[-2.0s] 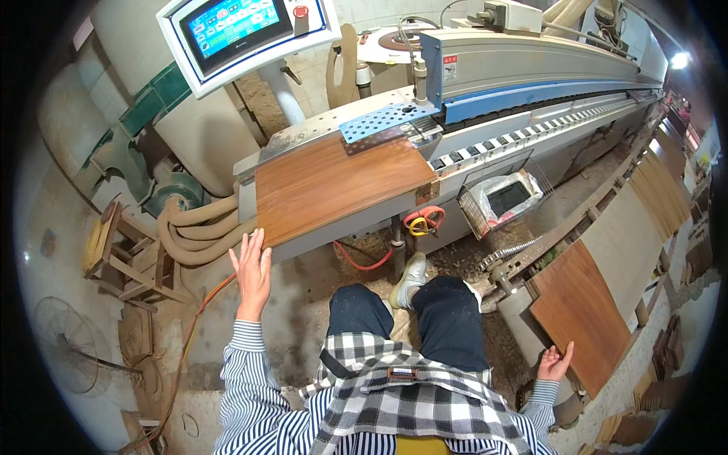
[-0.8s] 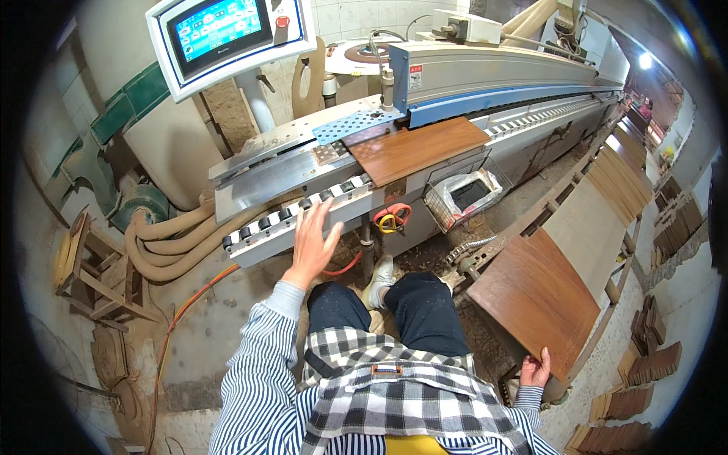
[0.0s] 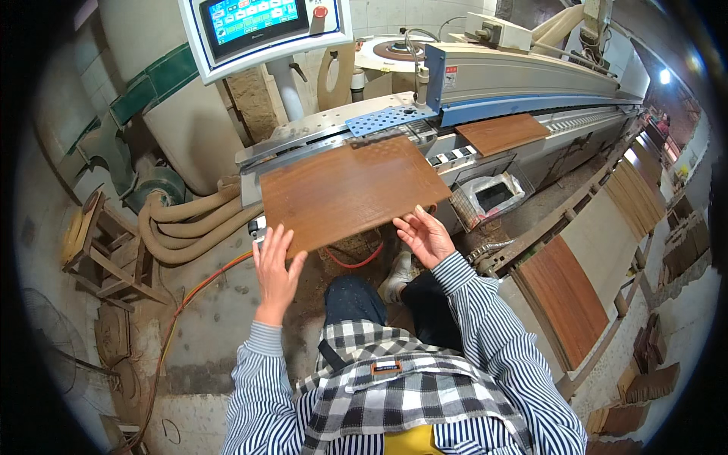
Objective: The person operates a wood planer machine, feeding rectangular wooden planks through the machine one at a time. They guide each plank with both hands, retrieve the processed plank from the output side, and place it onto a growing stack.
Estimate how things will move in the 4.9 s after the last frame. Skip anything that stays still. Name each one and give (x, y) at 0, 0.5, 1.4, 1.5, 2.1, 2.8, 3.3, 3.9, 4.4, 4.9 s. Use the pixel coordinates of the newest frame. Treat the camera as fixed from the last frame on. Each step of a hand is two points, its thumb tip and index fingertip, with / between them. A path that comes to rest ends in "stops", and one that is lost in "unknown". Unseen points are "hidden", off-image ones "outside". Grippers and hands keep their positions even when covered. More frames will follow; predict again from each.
reddish-brown wooden plank: (353, 191) (347, 176) (369, 174) (367, 174) (375, 174) (376, 167) (413, 154) (604, 118) stops
reddish-brown wooden plank: (563, 296) (563, 296) (569, 300) (568, 299) (557, 305) (553, 305) (552, 305) (480, 248) (352, 197) (343, 174)
left hand: (304, 255)/(289, 233) (298, 221)/(271, 199) (285, 225)/(265, 199) (283, 226)/(263, 200) (279, 225)/(264, 201) (312, 214)/(290, 185) (368, 194)/(344, 167) (359, 287)/(337, 246) (303, 260)/(280, 234) (296, 222)/(271, 200)
right hand: (420, 210)/(410, 208) (511, 268)/(516, 248) (545, 314)/(532, 315) (545, 314)/(532, 315) (540, 324)/(527, 329) (557, 333)/(548, 332) (557, 338)/(553, 338) (511, 299)/(506, 294) (407, 221)/(398, 217) (507, 272)/(509, 255)

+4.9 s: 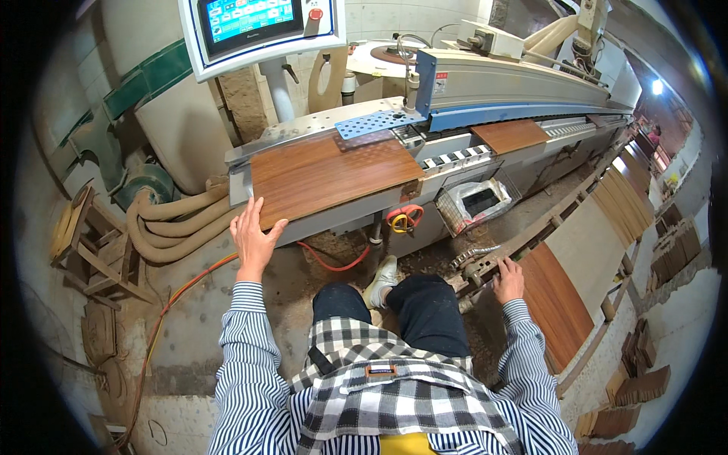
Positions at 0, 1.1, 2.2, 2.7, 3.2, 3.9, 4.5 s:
reddish-brown wooden plank: (333, 175) (339, 173) (359, 169) (387, 163) (578, 124) stops
reddish-brown wooden plank: (555, 301) (550, 310) (547, 311) (547, 310) (543, 313) (407, 232) (335, 177)
left hand: (284, 222)/(260, 199) (282, 222)/(261, 198) (272, 227)/(258, 202) (315, 211)/(296, 182) (352, 209)/(336, 177) (350, 304)/(331, 260) (291, 223)/(272, 201)
right hand: (494, 278)/(496, 261) (541, 333)/(529, 333) (544, 341)/(533, 337) (544, 342)/(534, 340) (541, 343)/(536, 341) (435, 267)/(430, 262) (448, 257)/(443, 248)

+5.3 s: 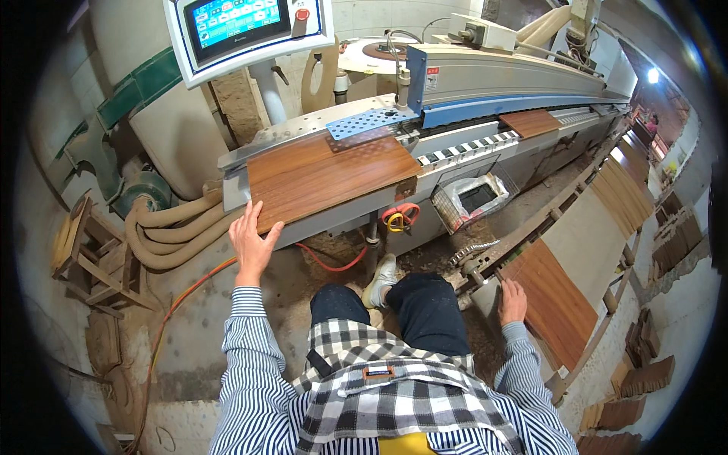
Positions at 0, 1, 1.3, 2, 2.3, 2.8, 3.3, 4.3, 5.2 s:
reddish-brown wooden plank: (332, 177) (326, 182) (331, 180) (362, 168) (388, 164) (569, 118) stops
reddish-brown wooden plank: (551, 300) (544, 307) (544, 307) (543, 308) (544, 310) (533, 305) (379, 222) (333, 177) (328, 181)
left hand: (281, 225)/(259, 203) (278, 226)/(258, 202) (274, 227)/(257, 204) (297, 217)/(279, 192) (339, 201)/(318, 174) (314, 236)/(299, 207) (332, 295)/(314, 257) (285, 223)/(263, 199) (283, 221)/(264, 199)
right hand: (503, 299)/(504, 283) (549, 342)/(538, 342) (549, 343)/(536, 342) (549, 345)/(537, 344) (548, 343)/(536, 340) (539, 342)/(536, 338) (425, 252)/(419, 247) (503, 280)/(502, 263) (546, 334)/(534, 335)

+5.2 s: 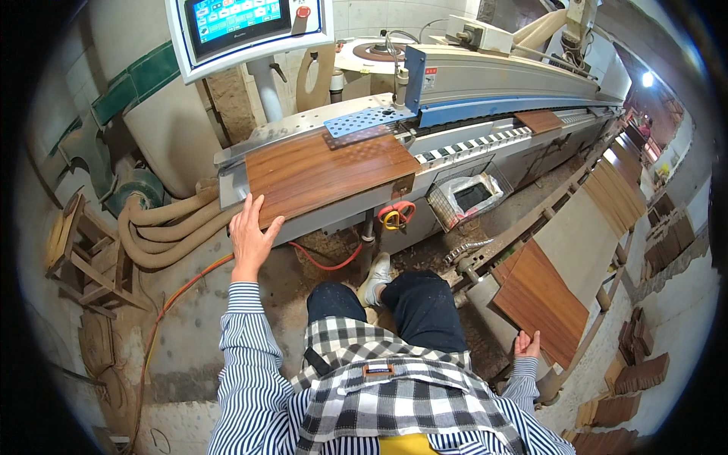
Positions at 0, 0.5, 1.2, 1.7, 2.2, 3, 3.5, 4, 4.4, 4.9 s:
reddish-brown wooden plank: (331, 176) (338, 175) (356, 169) (391, 158) (537, 122) stops
reddish-brown wooden plank: (540, 307) (532, 308) (533, 307) (533, 309) (529, 306) (338, 197) (331, 175) stops
left hand: (278, 219)/(259, 197) (272, 225)/(255, 200) (272, 224)/(260, 201) (330, 202)/(316, 178) (313, 229)/(303, 203) (291, 260)/(270, 235) (285, 221)/(261, 201) stops
right hand: (539, 330)/(528, 331) (543, 340)/(532, 341) (541, 342)/(529, 342) (541, 343)/(530, 340) (534, 339)/(532, 338) (383, 221)/(375, 221) (478, 276)/(480, 261) (494, 295)/(494, 280) (506, 328)/(503, 328) (521, 334)/(510, 336)

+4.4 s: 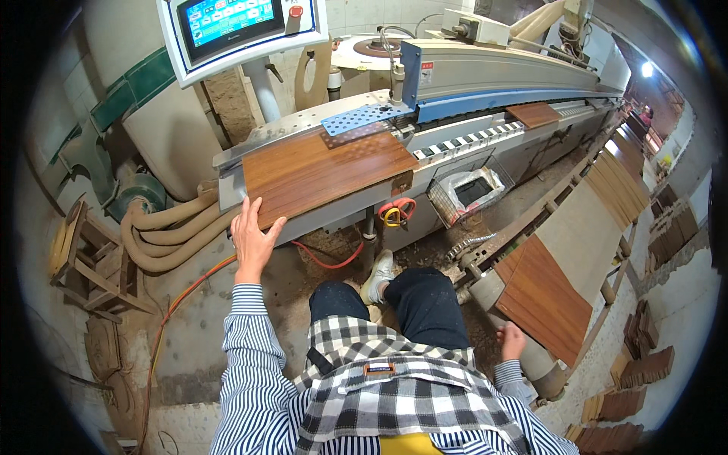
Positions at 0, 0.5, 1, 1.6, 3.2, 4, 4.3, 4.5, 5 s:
reddish-brown wooden plank: (328, 174) (322, 175) (325, 173) (336, 170) (522, 114) stops
reddish-brown wooden plank: (544, 301) (544, 301) (533, 305) (535, 304) (346, 208) (326, 174) stops
left hand: (281, 221)/(256, 200) (280, 222)/(255, 200) (269, 226)/(252, 204) (278, 221)/(261, 197) (304, 275)/(280, 242) (278, 223)/(253, 200) stops
right hand: (510, 323)/(508, 323) (526, 328)/(515, 331) (544, 339)/(532, 341) (542, 341)/(531, 340) (396, 226)/(388, 226) (498, 275)/(498, 259) (493, 299)/(494, 282) (489, 319)/(493, 309) (524, 319)/(516, 321)

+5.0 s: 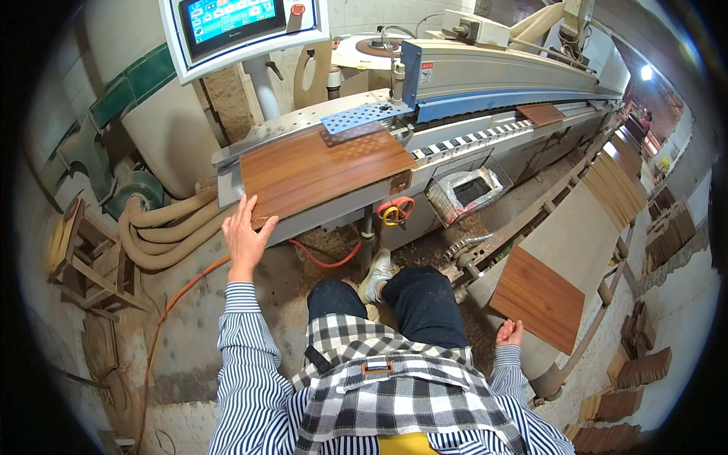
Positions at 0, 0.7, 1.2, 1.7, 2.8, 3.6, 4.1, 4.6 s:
reddish-brown wooden plank: (324, 172) (323, 172) (335, 169) (381, 154) (548, 111) stops
reddish-brown wooden plank: (537, 299) (514, 301) (518, 300) (517, 300) (311, 187) (302, 171) (288, 171) (304, 172)
left hand: (273, 219)/(252, 199) (270, 222)/(251, 200) (276, 219)/(261, 197) (340, 194)/(320, 168) (279, 246)/(259, 222) (230, 220)/(220, 196) (220, 224)/(211, 199) (228, 228)/(214, 203)
right hand: (520, 319)/(513, 321) (528, 329)/(522, 328) (538, 335)/(533, 332) (536, 339)/(534, 335) (403, 206)/(386, 198) (446, 299)/(439, 309) (425, 299)/(420, 298) (433, 296)/(435, 295)

